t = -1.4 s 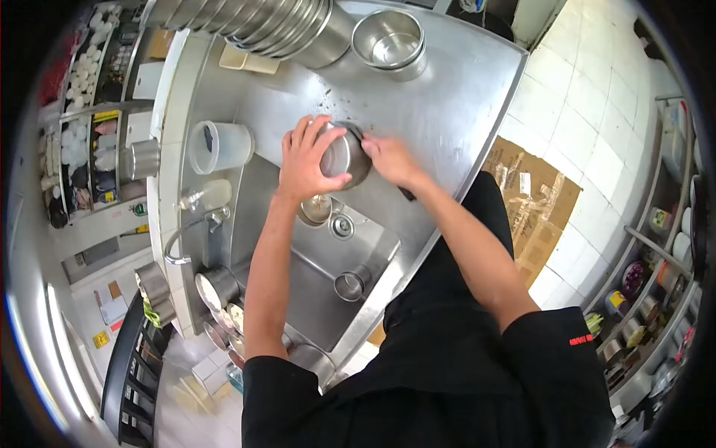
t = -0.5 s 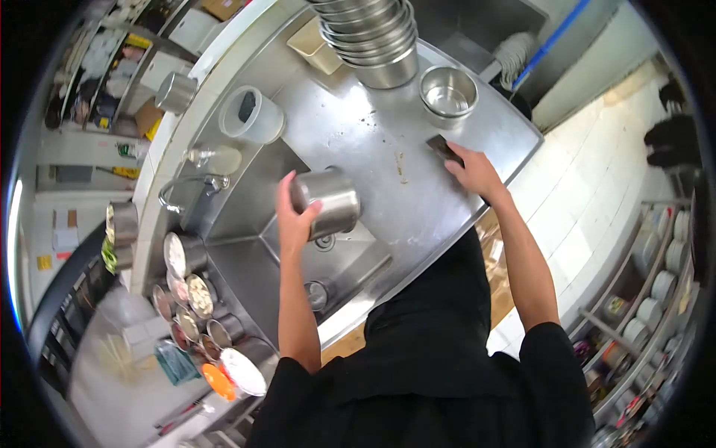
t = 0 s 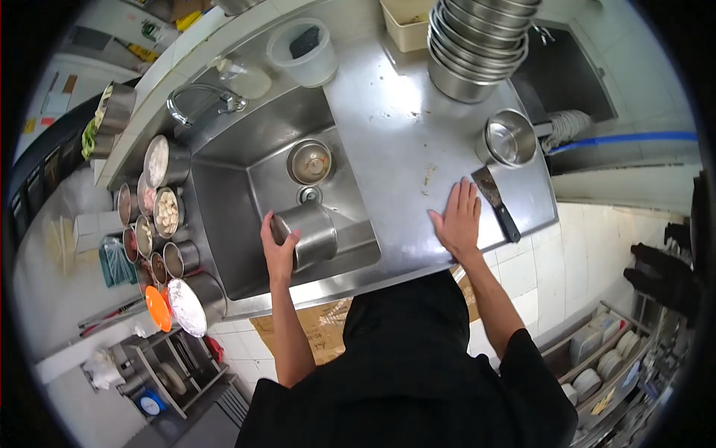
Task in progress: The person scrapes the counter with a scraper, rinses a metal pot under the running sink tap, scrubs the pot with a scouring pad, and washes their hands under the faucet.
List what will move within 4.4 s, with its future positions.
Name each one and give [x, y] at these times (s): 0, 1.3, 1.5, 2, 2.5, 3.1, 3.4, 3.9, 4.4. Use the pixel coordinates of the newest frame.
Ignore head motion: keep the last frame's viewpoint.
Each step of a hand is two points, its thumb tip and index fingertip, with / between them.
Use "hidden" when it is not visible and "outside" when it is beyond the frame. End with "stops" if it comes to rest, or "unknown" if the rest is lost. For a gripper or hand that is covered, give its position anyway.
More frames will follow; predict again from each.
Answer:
stainless steel pot: [305, 234] [288, 230] [280, 222] [251, 236] [257, 169] [271, 153] [272, 168] [279, 177] [278, 191]
left hand: [296, 231]/[271, 213] [279, 232]/[260, 216] [272, 225]/[252, 206] [247, 239]/[228, 227] [261, 170]/[237, 155] [279, 154]/[267, 124] [275, 165]/[263, 138] [280, 171]/[271, 146] [278, 185]/[264, 162]
right hand: [433, 212]/[458, 186] [430, 205]/[456, 172] [367, 168]/[394, 137] [221, 155]/[217, 128] [240, 145]/[239, 144] [432, 214]/[465, 194] [284, 201]/[305, 162] [362, 240]/[387, 198] [330, 133]/[344, 96]

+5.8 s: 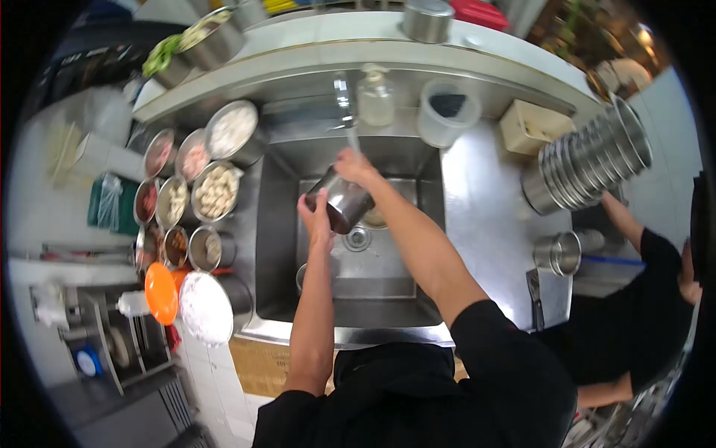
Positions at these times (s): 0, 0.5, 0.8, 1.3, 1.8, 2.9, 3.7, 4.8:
stainless steel pot: [340, 199] [386, 188] [395, 188] [351, 207] [374, 194] [369, 203] [476, 228] [476, 227]
left hand: [321, 189]/[311, 194] [379, 166]/[372, 173] [400, 155]/[392, 159] [324, 178]/[329, 181] [333, 191]/[339, 180] [338, 183]/[340, 181] [346, 166]/[342, 146] [335, 256]/[336, 247]
right hand: [335, 166]/[337, 163] [414, 156]/[412, 152] [479, 174]/[493, 160] [347, 171]/[352, 175] [393, 159]/[382, 165] [392, 190]/[388, 196] [502, 226]/[498, 221] [443, 126]/[442, 122]

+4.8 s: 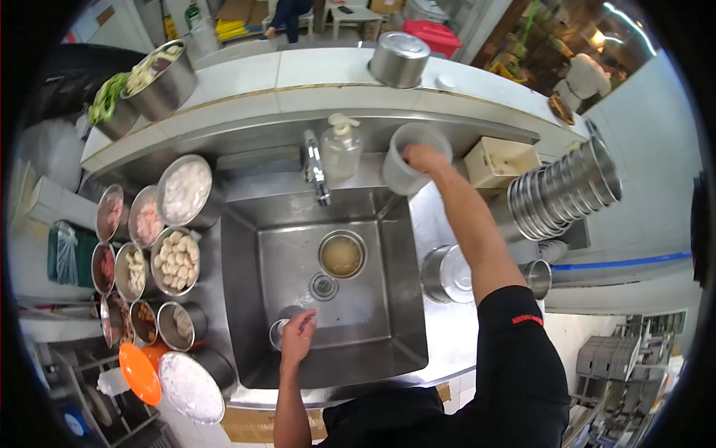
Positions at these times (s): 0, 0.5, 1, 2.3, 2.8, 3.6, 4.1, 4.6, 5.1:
stainless steel pot: [450, 274] [450, 274] [450, 274] [458, 275] [443, 267] [444, 261] [440, 264] [438, 270] [441, 278]
dark scouring pad: [411, 157] [433, 151] [341, 339] [446, 345] [474, 297] [476, 294] [481, 288] [486, 269] [490, 315]
left hand: [312, 321]/[312, 311] [311, 331]/[311, 321] [328, 364]/[325, 354] [493, 288]/[494, 261] [491, 271]/[480, 248] [490, 265]/[476, 242] [488, 267]/[472, 245] [485, 271]/[471, 251] [490, 282]/[476, 262]
right hand: [410, 172]/[407, 167] [434, 158]/[433, 146] [340, 333]/[335, 320] [446, 346]/[450, 330] [473, 294]/[481, 278] [470, 294]/[479, 280] [474, 286]/[485, 278] [477, 270]/[488, 260] [484, 318]/[500, 300]

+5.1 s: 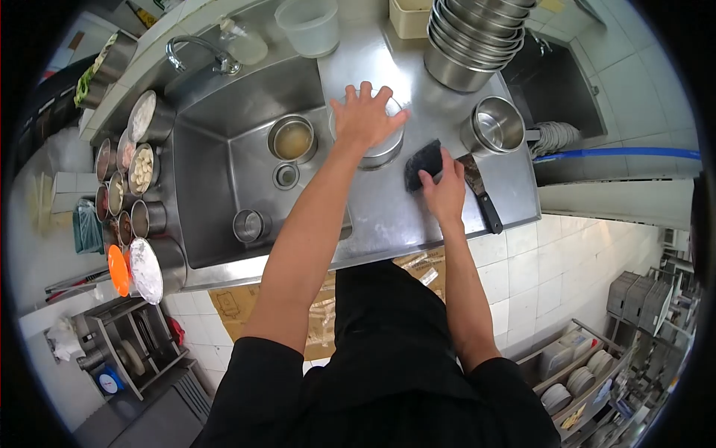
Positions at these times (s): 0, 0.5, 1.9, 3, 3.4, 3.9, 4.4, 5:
dark scouring pad: [423, 165] [425, 155] [421, 138] [412, 119] [413, 137] [409, 112] [411, 102] [408, 139]
left hand: [406, 115]/[386, 96] [409, 120]/[388, 100] [410, 111]/[387, 94] [400, 118]/[385, 93] [397, 141]/[390, 107] [401, 132]/[390, 104] [402, 127]/[390, 103] [403, 119]/[387, 96]
right hand: [423, 174]/[445, 149] [422, 174]/[427, 157] [411, 148]/[410, 143] [405, 131]/[406, 126] [402, 152]/[403, 149] [401, 127]/[403, 126] [403, 112]/[403, 91] [405, 143]/[411, 146]

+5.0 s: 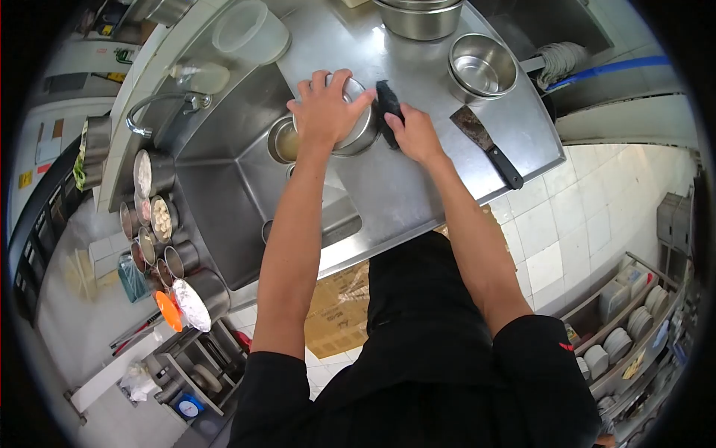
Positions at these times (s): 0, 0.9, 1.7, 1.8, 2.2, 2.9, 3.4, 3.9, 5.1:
dark scouring pad: [388, 112] [378, 92] [367, 78] [357, 73] [358, 74] [389, 118] [353, 71] [382, 96] [383, 97]
left hand: [371, 95]/[346, 77] [370, 96]/[347, 77] [373, 99]/[350, 78] [372, 96]/[350, 76] [364, 92]/[340, 75] [375, 105]/[340, 77] [373, 112]/[353, 76] stops
right hand: [385, 118]/[395, 118] [379, 99]/[385, 103] [372, 85]/[378, 87] [369, 85]/[373, 86] [364, 83]/[374, 86] [389, 123]/[392, 122] [365, 79]/[366, 78] [385, 109]/[387, 109] [386, 111]/[387, 109]

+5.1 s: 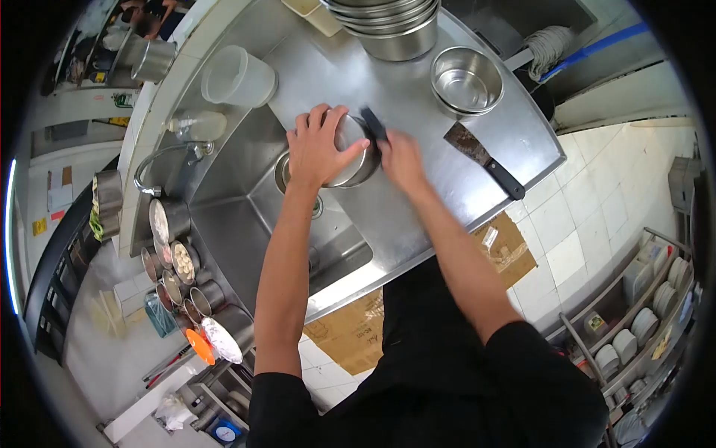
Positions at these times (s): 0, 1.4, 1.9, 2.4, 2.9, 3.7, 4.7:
dark scouring pad: [375, 128] [383, 149] [376, 127] [385, 151] [356, 123] [363, 124] [367, 127]
left hand: [361, 145]/[343, 112] [360, 131]/[334, 107] [361, 135]/[333, 113] [364, 143]/[340, 121] [360, 146]/[333, 125] [353, 136]/[332, 118] [357, 133]/[330, 118]
right hand: [379, 142]/[380, 139] [386, 156]/[387, 156] [375, 145]/[381, 143] [382, 163]/[388, 161] [362, 133]/[365, 130] [367, 138]/[370, 133] [370, 144]/[375, 143]

